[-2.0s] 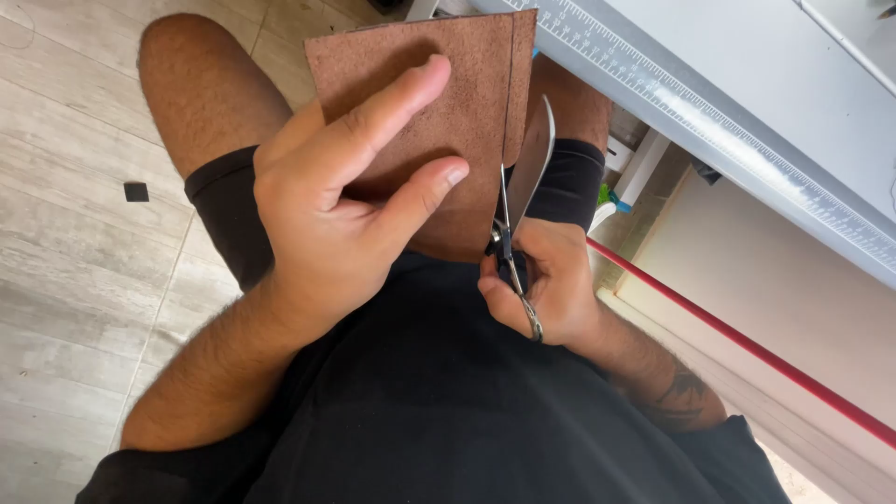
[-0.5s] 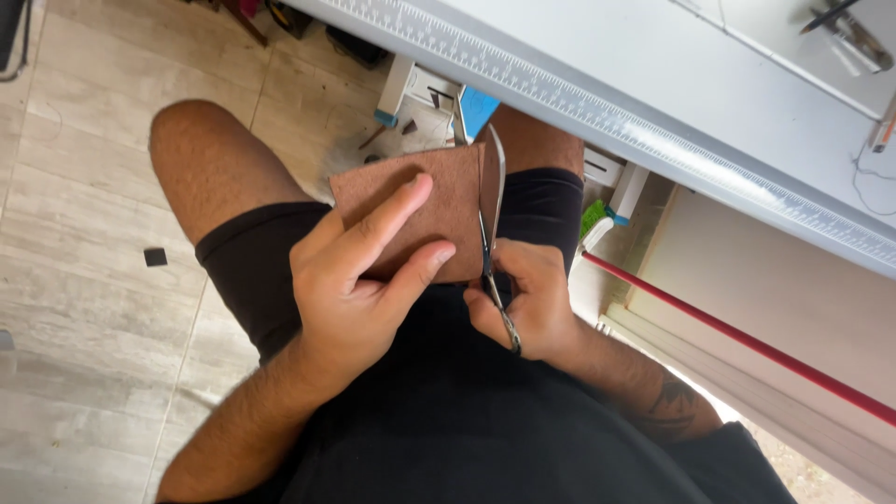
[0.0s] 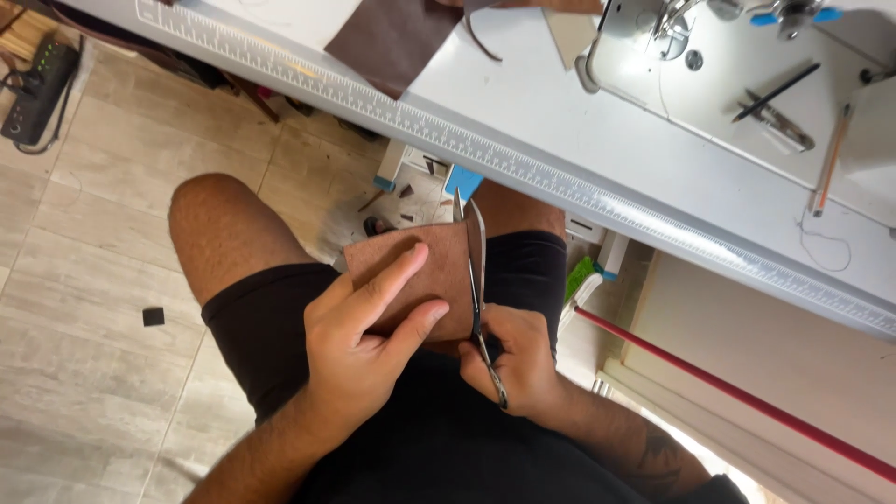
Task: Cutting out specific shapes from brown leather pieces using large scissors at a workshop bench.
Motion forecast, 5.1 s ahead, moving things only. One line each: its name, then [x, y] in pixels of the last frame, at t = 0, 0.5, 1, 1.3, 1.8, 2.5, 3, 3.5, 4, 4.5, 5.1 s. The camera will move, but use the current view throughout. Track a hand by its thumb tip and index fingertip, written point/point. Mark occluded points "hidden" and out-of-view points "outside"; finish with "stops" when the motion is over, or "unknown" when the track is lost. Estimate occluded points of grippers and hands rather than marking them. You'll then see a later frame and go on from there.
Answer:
large metal scissors: [477, 308] [483, 288] [486, 289] [488, 284] [489, 282] [482, 286] [476, 277] [566, 261] [553, 313] [537, 327] [603, 301]
rectangular brown leather piece: [417, 280] [425, 283] [428, 282] [432, 289] [431, 292] [355, 196] outside outside stops
irregular brown leather sheet with traced outlines: [511, 7] [511, 7] [511, 7] [511, 7] [511, 7] [511, 7] [511, 7] outside hidden hidden hidden
left hand: [441, 297]/[413, 250] [449, 306]/[426, 257] [452, 305]/[429, 256] [452, 313]/[434, 266] [448, 312]/[432, 268] [355, 91]/outside outside outside outside unknown
right hand: [466, 343]/[466, 340] [474, 337]/[487, 333] [477, 336]/[484, 339] [479, 334]/[495, 336] [479, 326]/[496, 338] [466, 315]/[469, 296] [466, 304]/[466, 284] [549, 285]/[563, 267] [529, 352]/[523, 329] [514, 367]/[496, 333] [555, 364]/[538, 275]

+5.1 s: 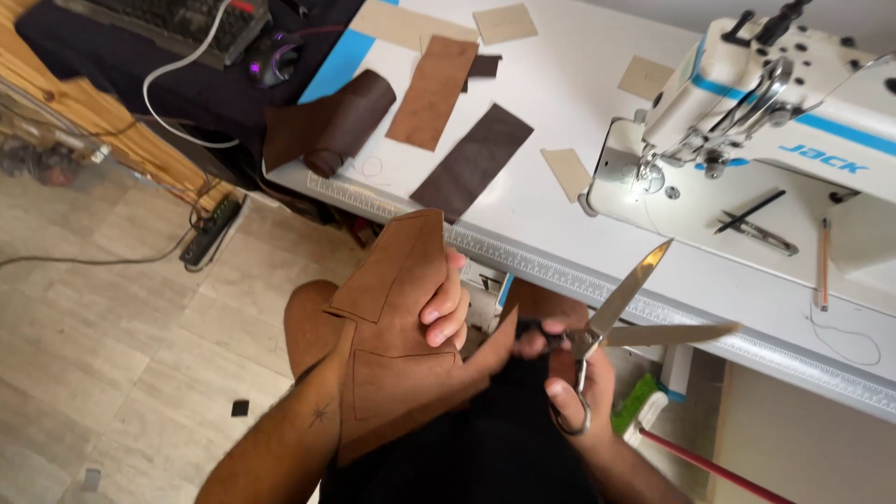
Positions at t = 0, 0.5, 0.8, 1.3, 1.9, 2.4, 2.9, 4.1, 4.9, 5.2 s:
large metal scissors: [588, 337] [558, 337] [578, 335] [557, 342] [528, 368] [514, 371] [519, 378] stops
irregular brown leather sheet with traced outlines: [395, 336] [470, 392] [480, 395] [478, 374] [445, 347] [467, 352] [468, 353] [468, 355] stops
left hand: [425, 262]/[454, 279] [434, 392]/[519, 444] [455, 369]/[490, 381] [457, 354]/[462, 346] [443, 324]/[427, 292] [465, 332]/[448, 309] [468, 334]/[446, 313] [466, 335]/[445, 315] [474, 342]/[456, 323] [474, 344]/[455, 323]
right hand: [553, 378]/[545, 324] [519, 382]/[526, 347] [525, 363]/[542, 340] [508, 367]/[524, 353] [507, 413]/[508, 392] [493, 404]/[500, 392] [508, 407]/[506, 388] [512, 416]/[504, 390] [513, 410]/[506, 387] [516, 411]/[509, 395]

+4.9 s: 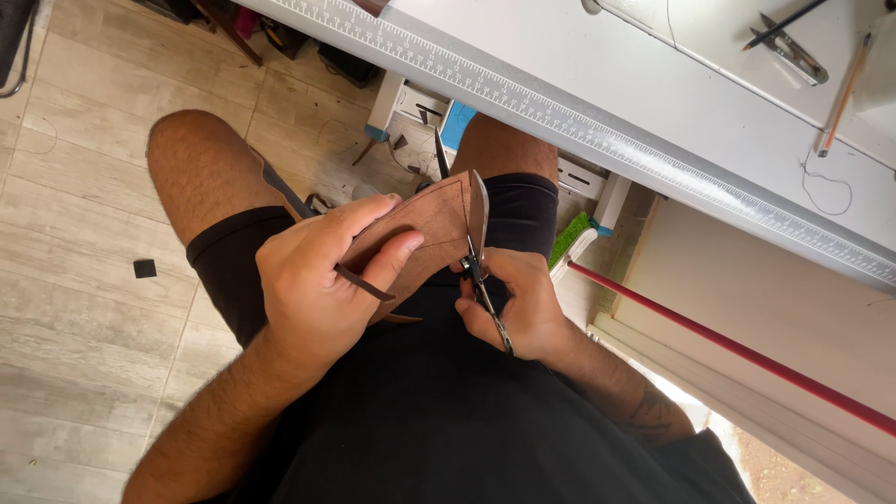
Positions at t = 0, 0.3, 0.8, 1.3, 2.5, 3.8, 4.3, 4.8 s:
large metal scissors: [475, 262] [474, 262] [473, 266] [476, 261] [485, 251] [488, 189] [423, 192] [485, 224]
irregular brown leather sheet with traced outlines: [413, 241] [413, 242] [414, 248] [418, 253] [431, 256] [396, 274] [335, 265] [317, 192]
left hand: [416, 230]/[387, 204] [416, 231]/[386, 203] [413, 233]/[382, 204] [418, 242]/[390, 212] [431, 249]/[406, 217] [411, 273]/[371, 129] [294, 339]/[247, 220] [353, 194]/[260, 108]
right hand: [464, 299]/[456, 273] [468, 298]/[459, 280] [470, 301]/[464, 289] [465, 300]/[467, 294] [476, 295]/[481, 294] [446, 261]/[441, 230] [372, 266]/[372, 221] [446, 290]/[446, 255]

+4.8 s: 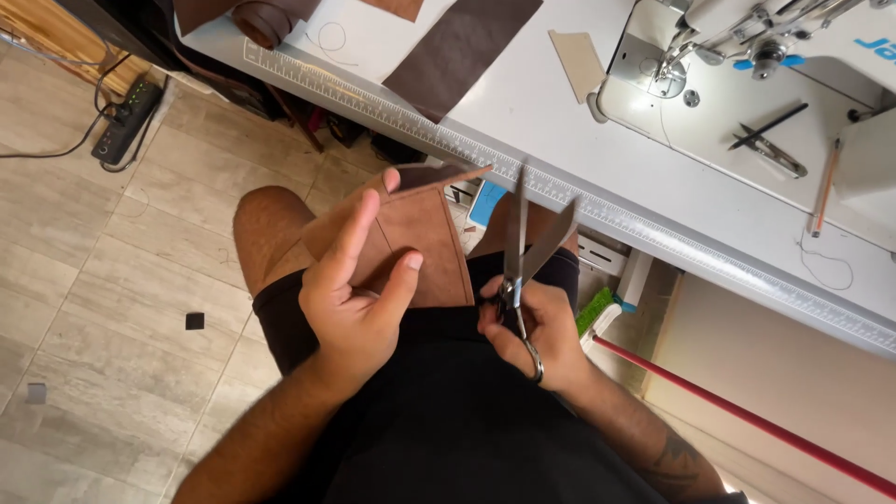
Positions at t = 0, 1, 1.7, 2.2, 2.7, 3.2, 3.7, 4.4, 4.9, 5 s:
large metal scissors: [514, 277] [504, 321] [504, 322] [503, 326] [501, 328] [503, 333] [503, 324] stops
irregular brown leather sheet with traced outlines: [399, 241] [432, 237] [432, 240] [431, 240] [425, 237] [427, 244] [435, 252] stops
left hand: [421, 244]/[373, 186] [469, 257]/[412, 201] [471, 261]/[416, 206] [469, 263]/[411, 208] [464, 264]/[404, 206] [468, 269]/[407, 208] [476, 278]/[425, 221] [477, 280]/[426, 221] [454, 263]/[425, 224] [457, 263]/[427, 222]
right hand: [481, 330]/[482, 302] [502, 354]/[493, 333] [503, 355]/[492, 331] [505, 356]/[493, 337] [508, 359]/[495, 345] [498, 364]/[491, 345] [500, 352]/[489, 330] [501, 351]/[493, 341] [493, 359]/[484, 346] [494, 363]/[485, 345]

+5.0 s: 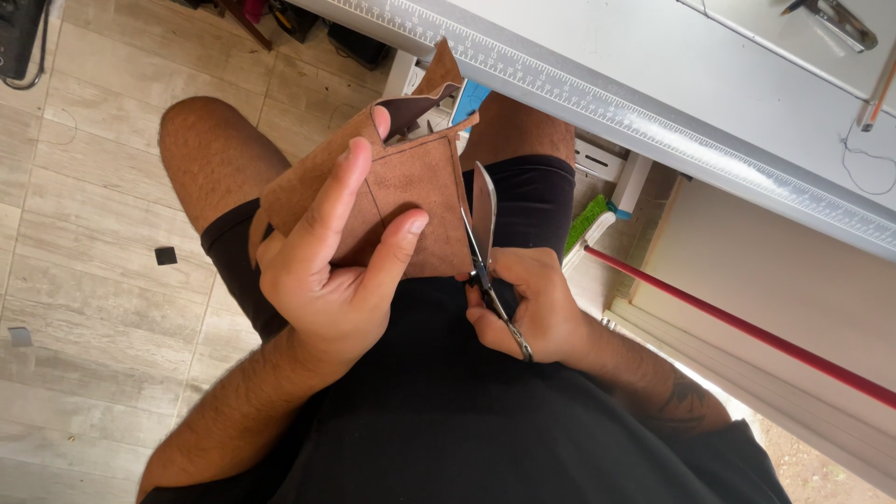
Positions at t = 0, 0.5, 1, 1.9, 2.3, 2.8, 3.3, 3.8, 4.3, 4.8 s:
large metal scissors: [480, 266] [485, 256] [483, 256] [490, 243] [489, 244] [490, 235] [493, 235] [551, 217] [508, 243] [496, 266]
irregular brown leather sheet with traced outlines: [382, 193] [396, 202] [393, 201] [410, 217] [410, 217] [416, 217] [420, 221] [437, 259] [397, 205] [411, 189]
left hand: [415, 199]/[361, 143] [432, 208]/[384, 157] [430, 209]/[383, 154] [447, 223]/[402, 169] [446, 225]/[398, 172] [452, 228]/[406, 172] [453, 232]/[410, 175] [458, 291]/[485, 182] [423, 237]/[390, 140] [427, 237]/[422, 132]
right hand: [477, 307]/[465, 287] [479, 296]/[483, 293] [477, 292]/[492, 294] [486, 284]/[501, 287] [489, 288]/[497, 288] [494, 282]/[506, 278] [488, 273]/[505, 280] [497, 277]/[506, 243] [485, 296]/[478, 265] [493, 308]/[485, 288]

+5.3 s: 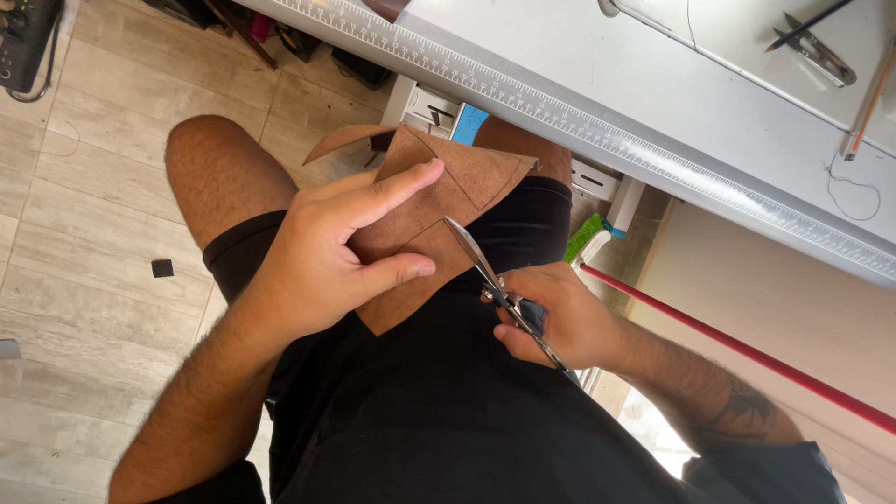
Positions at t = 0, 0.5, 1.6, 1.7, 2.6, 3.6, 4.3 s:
left hand: [435, 261]/[432, 165] [434, 265]/[434, 165] [437, 268]/[437, 167] [435, 268]/[436, 168] [431, 274]/[435, 169] [435, 279]/[438, 169] [445, 296]/[441, 151]
right hand: [494, 326]/[505, 318] [493, 325]/[510, 323] [499, 327]/[515, 323] [500, 325]/[510, 319] [513, 330]/[504, 325] [506, 322]/[496, 315] [493, 328]/[486, 310]

